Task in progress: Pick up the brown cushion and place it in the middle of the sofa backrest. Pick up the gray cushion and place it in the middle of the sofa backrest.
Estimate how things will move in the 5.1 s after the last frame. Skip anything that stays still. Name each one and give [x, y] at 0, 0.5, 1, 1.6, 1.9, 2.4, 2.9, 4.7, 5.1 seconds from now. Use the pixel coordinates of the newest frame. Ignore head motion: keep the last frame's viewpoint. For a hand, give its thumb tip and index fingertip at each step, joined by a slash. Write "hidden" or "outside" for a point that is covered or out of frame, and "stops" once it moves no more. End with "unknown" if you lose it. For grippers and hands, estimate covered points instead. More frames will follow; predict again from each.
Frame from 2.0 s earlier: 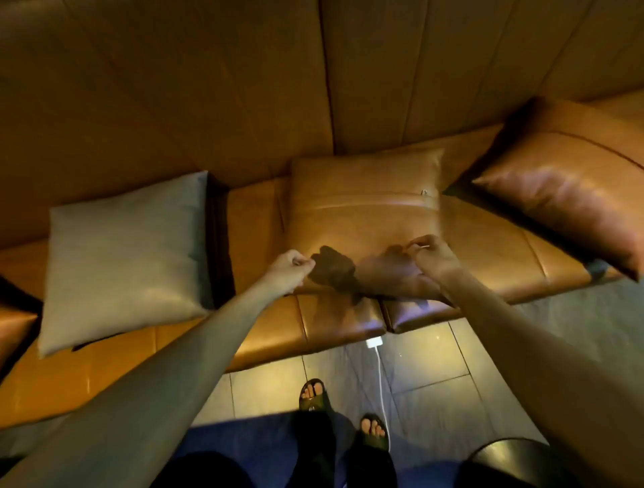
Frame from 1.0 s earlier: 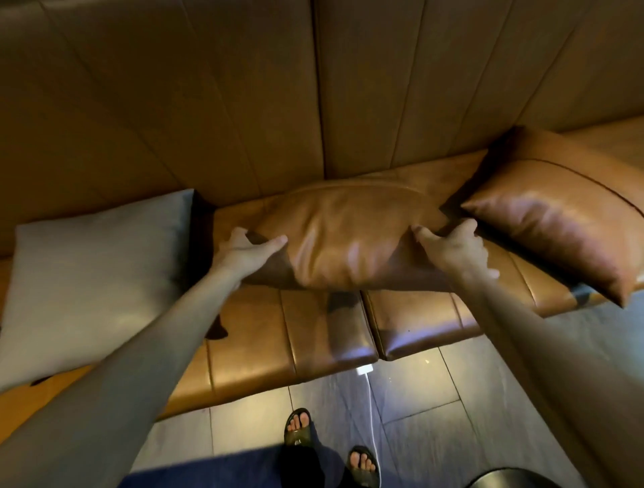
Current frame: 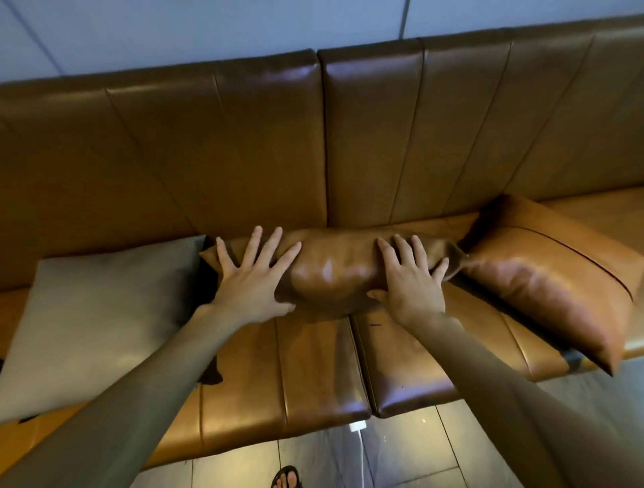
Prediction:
brown leather cushion: [334, 270] [326, 252] [292, 232] [290, 219] [292, 219] [292, 218] [305, 217] stops
gray cushion: [106, 324] [106, 324] [106, 324] [106, 324] [106, 324] [106, 324] [106, 324] [79, 258] [88, 259]
left hand: [295, 297]/[296, 238] [275, 236]/[279, 193] [247, 201]/[250, 168] [243, 188]/[242, 155] [248, 191]/[245, 156] [258, 190]/[242, 156] [147, 225]/[146, 220] outside/[16, 275] outside
right hand: [372, 286]/[384, 232] [361, 224]/[363, 194] [318, 182]/[319, 168] [309, 169]/[310, 153] [312, 172]/[313, 150] [295, 178]/[297, 155] [186, 177]/[189, 157] [125, 237]/[155, 227] [131, 210]/[181, 206]

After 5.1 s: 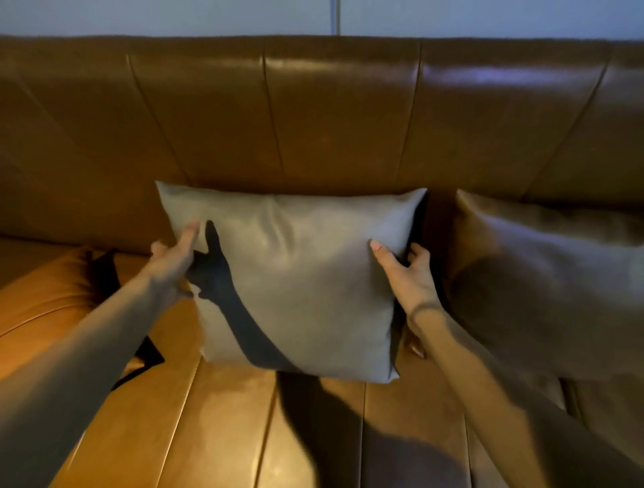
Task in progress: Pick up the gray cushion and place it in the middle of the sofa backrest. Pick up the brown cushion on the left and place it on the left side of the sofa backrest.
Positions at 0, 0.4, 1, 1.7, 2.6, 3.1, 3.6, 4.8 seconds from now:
gray cushion: [295, 284] [293, 280] [314, 266] [318, 269] [323, 273] [326, 267] [294, 249] [294, 249]
orange-brown leather cushion: [55, 322] [55, 322] [55, 322] [55, 322] [55, 322] [55, 322] [55, 322] outside
left hand: [198, 216]/[165, 235] [217, 202]/[176, 216] [231, 197]/[193, 206] [303, 233]/[275, 175] [292, 240]/[273, 187] [232, 234]/[226, 218] [13, 311]/[22, 304] outside
right hand: [373, 238]/[409, 237] [381, 224]/[397, 224] [415, 224]/[430, 221] [334, 235]/[365, 181] [353, 229]/[370, 193] [294, 219]/[306, 182] [39, 295]/[51, 281] [38, 352]/[48, 308]

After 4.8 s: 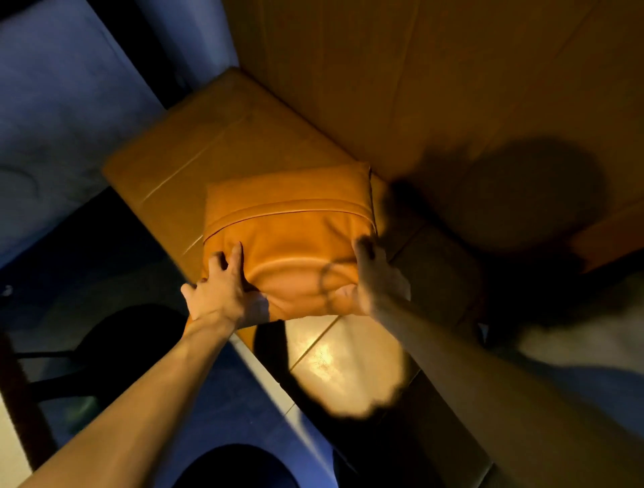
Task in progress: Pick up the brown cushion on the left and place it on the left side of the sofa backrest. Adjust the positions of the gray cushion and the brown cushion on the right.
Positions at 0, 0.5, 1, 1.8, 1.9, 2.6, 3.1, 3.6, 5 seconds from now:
gray cushion: [589, 377] [589, 377] [589, 377] [589, 377] [589, 377] [589, 377] [589, 377] [589, 377] outside
orange-brown leather cushion: [290, 241] [342, 261] [330, 227] [414, 247] [414, 249] [436, 236] [431, 237] [422, 226] [361, 199]
left hand: [269, 288]/[238, 238] [316, 241]/[283, 213] [284, 228]/[266, 151] [414, 211]/[438, 129] [432, 215]/[453, 136] [491, 168]/[529, 110] [539, 194]/[564, 138] [545, 175]/[563, 124] outside
right hand: [345, 279]/[359, 234] [416, 227]/[439, 208] [391, 230]/[405, 159] [527, 247]/[543, 198] [525, 246]/[545, 187] [578, 217]/[603, 162] [583, 211]/[588, 168] [583, 189]/[605, 147] outside

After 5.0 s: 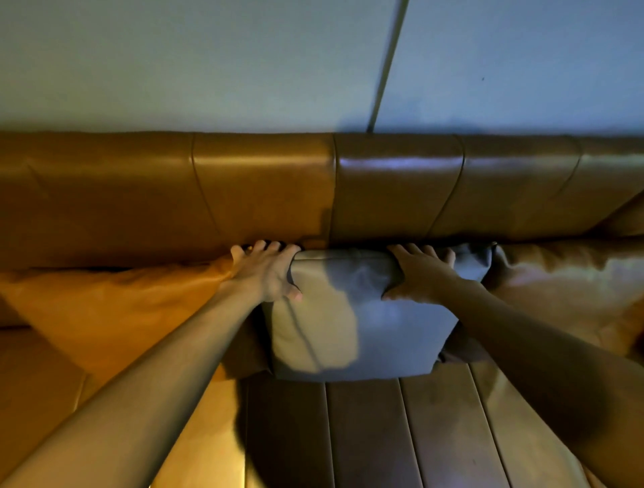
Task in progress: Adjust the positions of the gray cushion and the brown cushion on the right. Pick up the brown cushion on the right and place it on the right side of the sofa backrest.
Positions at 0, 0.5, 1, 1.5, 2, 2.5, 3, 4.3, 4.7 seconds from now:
brown leather cushion: [563, 297] [563, 297] [563, 297] [563, 297] [553, 301] [535, 301] [529, 301] [466, 293] [466, 293]
gray cushion: [357, 312] [353, 314] [351, 311] [341, 309] [269, 308] stops
left hand: [304, 292]/[299, 248] [306, 289]/[292, 259] [307, 286]/[289, 257] [414, 270]/[399, 235] [548, 286]/[524, 235] [543, 271]/[525, 242] [554, 272]/[532, 244] outside outside
right hand: [379, 296]/[386, 243] [381, 297]/[389, 252] [381, 283]/[387, 249] [507, 249]/[521, 243] [606, 296]/[612, 238] [622, 282]/[613, 250] [637, 278]/[625, 248] outside outside

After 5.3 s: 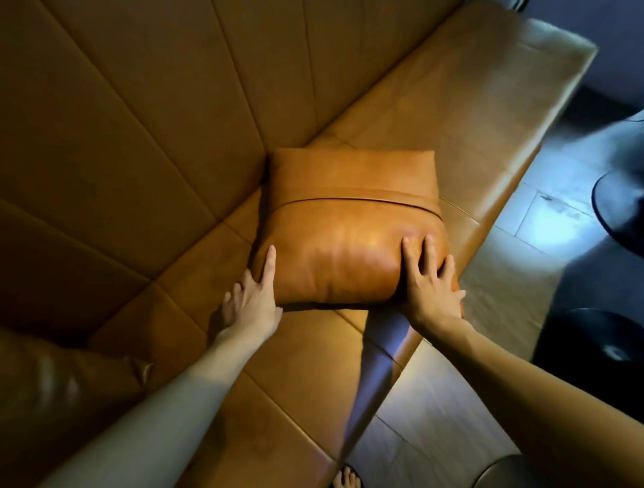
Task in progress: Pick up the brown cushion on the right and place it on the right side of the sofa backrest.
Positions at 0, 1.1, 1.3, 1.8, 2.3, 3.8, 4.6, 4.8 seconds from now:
reddish-brown leather cushion: [354, 226] [253, 247] [252, 242] [217, 238] [142, 286] [140, 242] [132, 229] [111, 237]
left hand: [283, 305]/[268, 245] [80, 231]/[76, 174] [160, 278]/[149, 169] [131, 237]/[113, 160] [40, 307]/outside [33, 253]/outside [37, 236]/outside outside
right hand: [404, 297]/[406, 240] [330, 185]/[334, 145] [295, 209]/[298, 135] [272, 186]/[241, 119] [147, 249]/[107, 161] [159, 113]/[221, 124] [186, 114]/[216, 131] [170, 112]/[211, 88]

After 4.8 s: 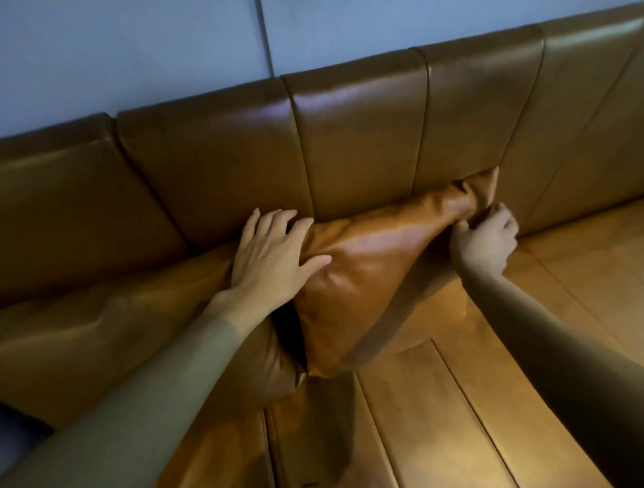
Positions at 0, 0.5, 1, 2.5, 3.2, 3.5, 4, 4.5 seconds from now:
brown leather cushion: [156, 347] [156, 347] [148, 359] [157, 355] [169, 352] stops
gray cushion: [18, 438] [18, 438] [18, 438] outside outside outside outside outside
reddish-brown leather cushion: [382, 287] [363, 284] [340, 290] [307, 306] stops
left hand: [331, 252]/[310, 208] [184, 324]/[164, 253] [180, 325]/[160, 257] outside outside outside outside outside
right hand: [461, 217]/[496, 208] [283, 272]/[289, 221] [266, 266]/[282, 234] [57, 341]/[93, 291] [97, 268]/[144, 238] [254, 247]/[298, 231] [219, 236]/[279, 226] [177, 258]/[222, 216]

